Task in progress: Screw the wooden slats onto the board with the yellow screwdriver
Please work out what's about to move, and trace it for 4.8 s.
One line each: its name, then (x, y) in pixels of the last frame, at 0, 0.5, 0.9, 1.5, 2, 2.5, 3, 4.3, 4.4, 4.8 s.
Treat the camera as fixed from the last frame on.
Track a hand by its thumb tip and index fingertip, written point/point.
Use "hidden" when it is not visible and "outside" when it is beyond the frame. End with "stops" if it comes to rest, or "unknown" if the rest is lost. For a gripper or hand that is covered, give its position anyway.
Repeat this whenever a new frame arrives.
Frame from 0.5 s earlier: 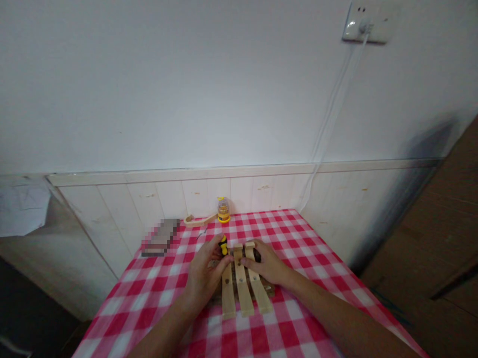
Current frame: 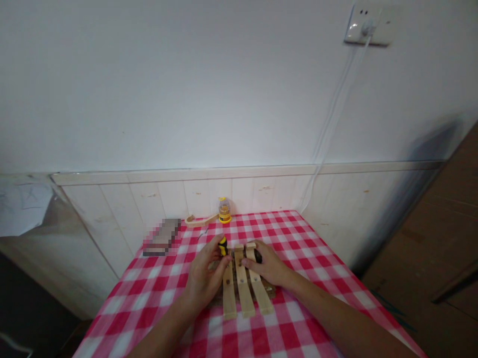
yellow and black screwdriver: (223, 248) (223, 254) (225, 255) (228, 260) (228, 261) (227, 258) (219, 248) (225, 247) stops
left hand: (225, 254)/(219, 233) (227, 263)/(218, 240) (229, 263)/(222, 243) (230, 267)/(228, 247) (227, 269)/(228, 247) (225, 269)/(226, 240) (221, 256)/(212, 236) (228, 255)/(221, 238) (228, 255)/(222, 237) (226, 254)/(223, 232)

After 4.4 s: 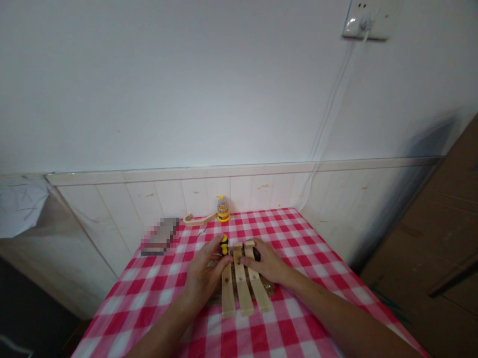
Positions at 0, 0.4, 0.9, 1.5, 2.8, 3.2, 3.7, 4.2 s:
yellow and black screwdriver: (224, 246) (224, 245) (222, 247) (226, 253) (224, 257) (221, 255) (217, 246) (220, 246)
left hand: (227, 253)/(221, 236) (224, 253)/(221, 230) (222, 255)/(216, 234) (227, 262)/(221, 241) (224, 264)/(223, 244) (223, 263)/(222, 242) (221, 253)/(211, 234) (224, 254)/(216, 234)

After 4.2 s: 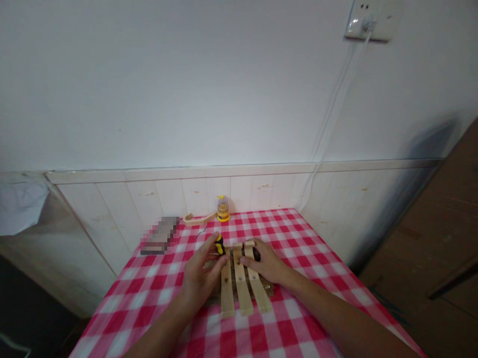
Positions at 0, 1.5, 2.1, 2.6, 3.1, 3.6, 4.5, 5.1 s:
yellow and black screwdriver: (220, 246) (223, 245) (222, 252) (226, 256) (226, 256) (224, 256) (223, 247) (224, 246)
left hand: (224, 253)/(216, 234) (223, 253)/(219, 231) (223, 261)/(216, 235) (228, 265)/(224, 243) (225, 265)/(224, 243) (224, 264)/(222, 242) (225, 255)/(218, 235) (223, 256)/(218, 231)

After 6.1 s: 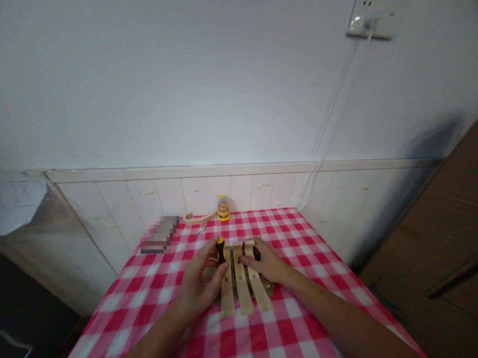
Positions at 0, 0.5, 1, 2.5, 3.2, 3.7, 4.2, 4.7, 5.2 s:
left hand: (221, 261)/(214, 237) (226, 262)/(219, 240) (226, 263)/(221, 238) (222, 254)/(215, 233) (227, 252)/(220, 233) (226, 252)/(220, 230) (224, 254)/(218, 229) (221, 254)/(212, 231) (226, 263)/(218, 236)

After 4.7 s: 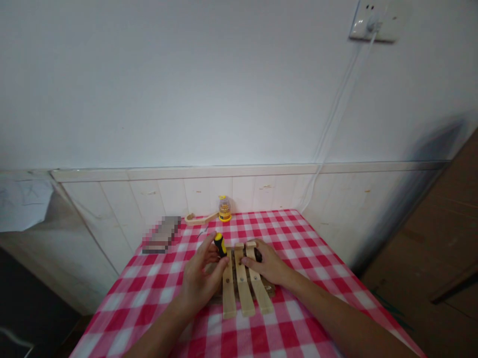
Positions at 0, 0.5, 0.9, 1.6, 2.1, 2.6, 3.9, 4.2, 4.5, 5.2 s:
yellow and black screwdriver: (220, 246) (226, 253) (227, 255) (228, 255) (219, 244) (222, 244) (226, 245) (221, 247) (221, 251) (228, 254)
left hand: (223, 255)/(214, 232) (227, 264)/(220, 237) (231, 265)/(223, 238) (227, 266)/(224, 238) (222, 255)/(211, 233) (224, 255)/(218, 234) (224, 256)/(220, 229) (223, 257)/(213, 232) (224, 261)/(213, 232) (230, 265)/(225, 237)

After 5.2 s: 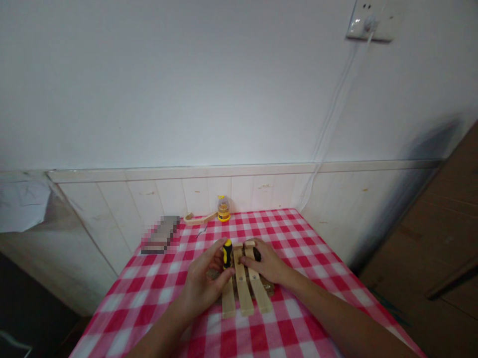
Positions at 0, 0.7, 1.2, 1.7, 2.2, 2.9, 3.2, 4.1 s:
yellow and black screwdriver: (227, 254) (228, 256) (226, 255) (217, 244) (222, 244) (223, 244) (223, 245) (224, 253)
left hand: (229, 265)/(224, 236) (227, 266)/(225, 236) (225, 266)/(222, 235) (221, 255)/(208, 231) (224, 255)/(216, 233) (224, 253)/(219, 230) (224, 254)/(218, 231) (226, 265)/(217, 236)

